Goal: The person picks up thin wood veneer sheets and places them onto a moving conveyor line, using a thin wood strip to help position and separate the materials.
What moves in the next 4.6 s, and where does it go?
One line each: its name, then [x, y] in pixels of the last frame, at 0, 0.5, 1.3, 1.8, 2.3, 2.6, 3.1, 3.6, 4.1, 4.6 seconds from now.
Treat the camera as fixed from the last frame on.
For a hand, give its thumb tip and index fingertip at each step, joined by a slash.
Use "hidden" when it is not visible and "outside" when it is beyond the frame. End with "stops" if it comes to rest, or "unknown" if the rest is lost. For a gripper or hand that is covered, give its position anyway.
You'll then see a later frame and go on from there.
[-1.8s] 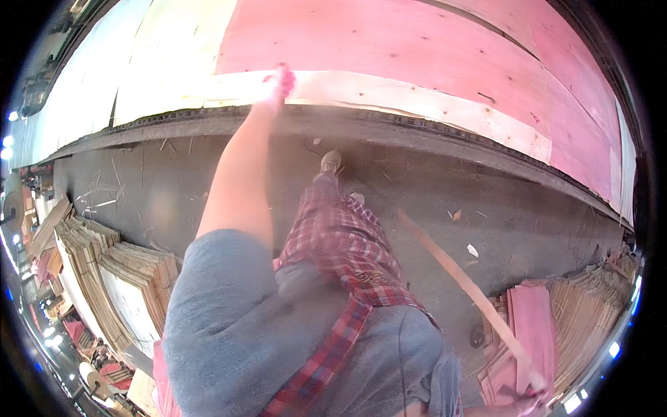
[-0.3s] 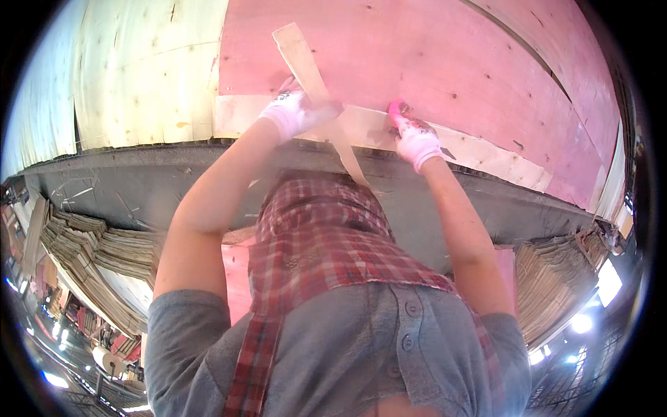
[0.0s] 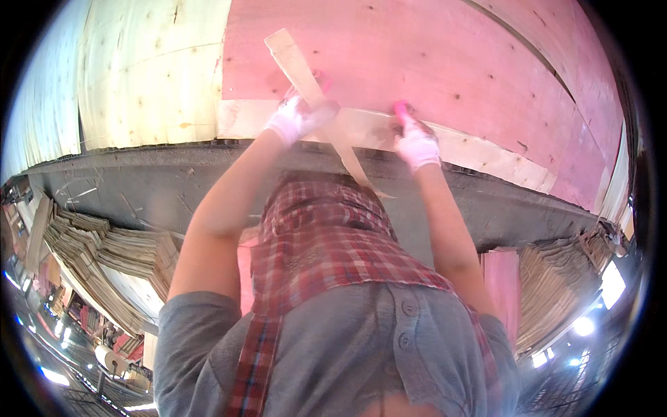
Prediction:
long tan wood strip: [321, 113] [316, 138] [278, 158] [107, 245] [51, 265] [61, 280] [60, 277] hidden hidden hidden
dark hand knife: [417, 127] [415, 155] [429, 198] [201, 195] [76, 274] [75, 263] [74, 253] [94, 264] [123, 267] [116, 273]
narrow pale veneer panel: [391, 131] [406, 125] [481, 145] stops
left hand: [333, 107]/[320, 79] [319, 120]/[317, 96] [255, 132]/[271, 121] [99, 312]/[83, 281] [113, 258]/[112, 253] [82, 275]/[81, 271] [81, 287]/[86, 288] [137, 266]/[140, 262] [142, 278]/[146, 274] [136, 301]/[139, 292]
right hand: [403, 133]/[401, 105] [400, 161]/[414, 135] [450, 175]/[439, 157] [198, 199]/[195, 196] [65, 280]/[68, 274] [86, 255]/[82, 246] [71, 258]/[70, 255] [97, 272]/[100, 268] [125, 273]/[127, 270] [119, 280]/[122, 275]

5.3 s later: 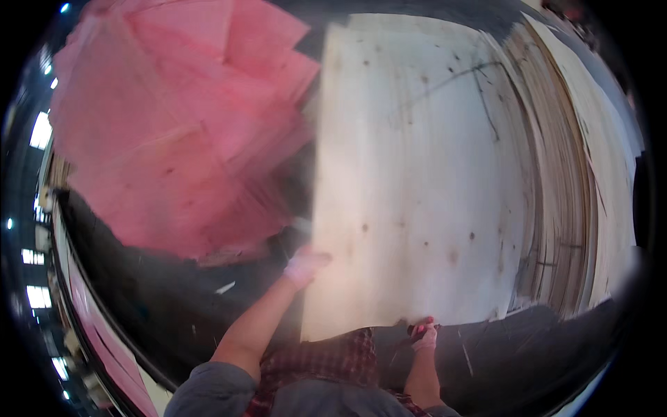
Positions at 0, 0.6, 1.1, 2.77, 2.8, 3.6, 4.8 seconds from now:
dark hand knife: [419, 332] hidden hidden [86, 247] [86, 247] [82, 242] [68, 215]
white knotted veneer sheet: [417, 177] [393, 182] [99, 239] [86, 289] [87, 289] [92, 287] [73, 250]
left hand: [330, 250]/[330, 249] [245, 391]/[248, 382] [113, 351]/[110, 341] [87, 294]/[90, 304] [87, 292]/[90, 302] [93, 277]/[99, 279] [77, 230]/[79, 231]
right hand: [432, 319]/[429, 320] [295, 275]/[290, 277] [163, 260]/[161, 261] [81, 245]/[84, 246] [81, 245]/[84, 245] [81, 245]/[83, 245] [67, 218]/[68, 218]

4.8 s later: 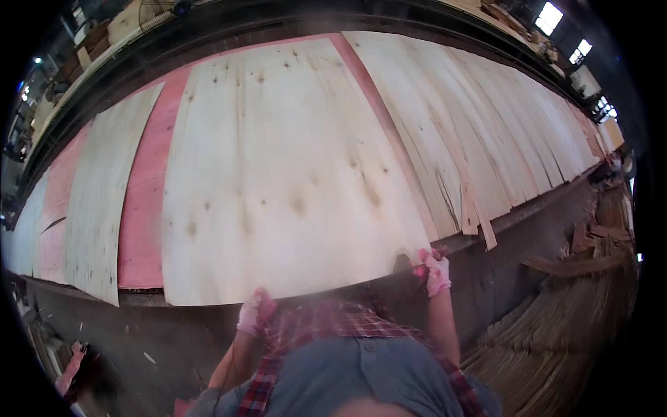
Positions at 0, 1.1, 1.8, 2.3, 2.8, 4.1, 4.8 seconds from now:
dark hand knife: [427, 269] [431, 252] [424, 251] [398, 264] [232, 319] [132, 331] [90, 272]
white knotted veneer sheet: [283, 167] [303, 152] [307, 162] [274, 153] stops
yellowish knotted veneer sheet: [104, 193] [104, 193] [104, 193] [104, 193] [104, 193] [114, 228] [120, 213]
left hand: [257, 294]/[261, 289] [278, 283]/[277, 279] [276, 265]/[279, 263] [282, 262]/[293, 270] [202, 371]/[222, 366] [102, 316]/[107, 311] [109, 321]/[113, 320]
right hand: [424, 251]/[423, 250] [427, 238]/[427, 235] [425, 231]/[421, 231] [391, 251]/[382, 256] [216, 312]/[216, 314] [122, 319]/[132, 321] [85, 266]/[91, 262]

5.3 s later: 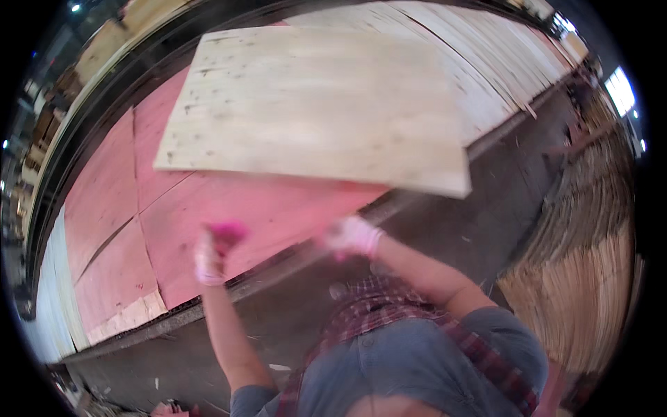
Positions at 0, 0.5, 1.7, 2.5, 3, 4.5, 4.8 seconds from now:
dark hand knife: [445, 180] [466, 206] [409, 193] [487, 264] [522, 199] [524, 90] [524, 86]
white knotted veneer sheet: [464, 73] [464, 73] [464, 73] [459, 76] [441, 88] [465, 88] [465, 88]
yellowish knotted veneer sheet: [318, 109] [347, 134] [289, 141] [341, 111] stops
left hand: [199, 226]/[226, 223] [367, 261]/[359, 250] [203, 261]/[193, 268] [436, 148]/[419, 130] [418, 140]/[395, 141] [516, 93]/[516, 97] [524, 87]/[522, 92]
right hand: [322, 241]/[322, 234] [465, 190]/[458, 190] [406, 166]/[404, 172] [494, 243]/[489, 243] [527, 186]/[521, 187] [523, 91]/[520, 90] [525, 89]/[523, 92]

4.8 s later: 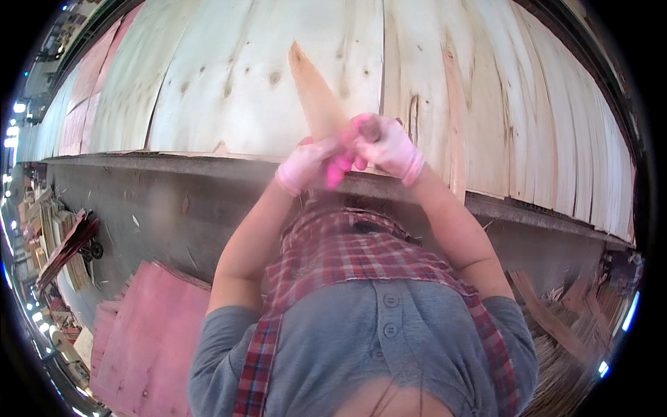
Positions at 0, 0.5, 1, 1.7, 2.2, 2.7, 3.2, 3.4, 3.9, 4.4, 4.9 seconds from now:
dark hand knife: [370, 130] [456, 127] [418, 161] [354, 179] [344, 169] [376, 157] [355, 145] [431, 160] [370, 161] [365, 154] [304, 166]
pointed veneer scrap: [316, 96] [197, 138] [242, 92] [313, 102] [313, 100] [283, 95] [314, 91] [237, 102] [289, 125] [307, 133] [170, 184]
small veneer sliver: hidden [410, 67] [350, 142] [343, 134] [343, 132] [351, 130] [343, 130] [424, 124] [353, 155] [342, 153] [342, 153]
left hand: [344, 130]/[358, 140] [209, 160]/[221, 165] [274, 122]/[283, 115] [321, 137]/[314, 139] [320, 133]/[311, 136] [326, 129]/[332, 131] [335, 132]/[333, 131] [264, 114]/[273, 113] [317, 144]/[320, 147] [328, 166]/[333, 163] [197, 175]/[203, 177]
right hand: [348, 138]/[351, 141] [445, 106]/[440, 104] [395, 156]/[394, 157] [345, 153]/[340, 156] [332, 164]/[334, 172] [375, 120]/[365, 121] [335, 149]/[337, 138] [440, 136]/[438, 132] [364, 151]/[370, 156] [355, 153]/[356, 152] [286, 144]/[286, 144]

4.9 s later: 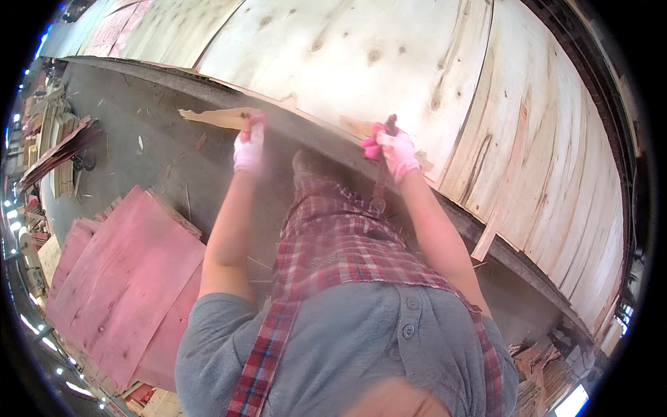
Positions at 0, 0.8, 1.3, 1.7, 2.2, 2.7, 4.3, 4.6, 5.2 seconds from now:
dark hand knife: [386, 158] [343, 107] [415, 265] [464, 257] [401, 144] [157, 111] [170, 251] [179, 268] [172, 249]
pointed veneer scrap: [221, 118] [285, 96] [232, 66] [260, 91] [236, 111] [142, 164] hidden hidden hidden
long pinkish wood strip: [513, 177] [513, 177] [513, 177] [503, 177] outside [153, 28] hidden hidden hidden
left hand: [258, 119]/[260, 124] [281, 105]/[283, 99] [235, 77]/[238, 91] [263, 118]/[263, 125] [260, 134]/[254, 159] [155, 173]/[166, 181] [177, 87]/[195, 100] [239, 325]/[292, 333] unknown
right hand: [377, 130]/[374, 129] [329, 96]/[335, 107] [449, 258]/[446, 260] [481, 257]/[473, 254] [410, 127]/[416, 119] [142, 110]/[150, 114] [175, 261]/[184, 258] [183, 286]/[192, 283] [160, 274]/[172, 276]

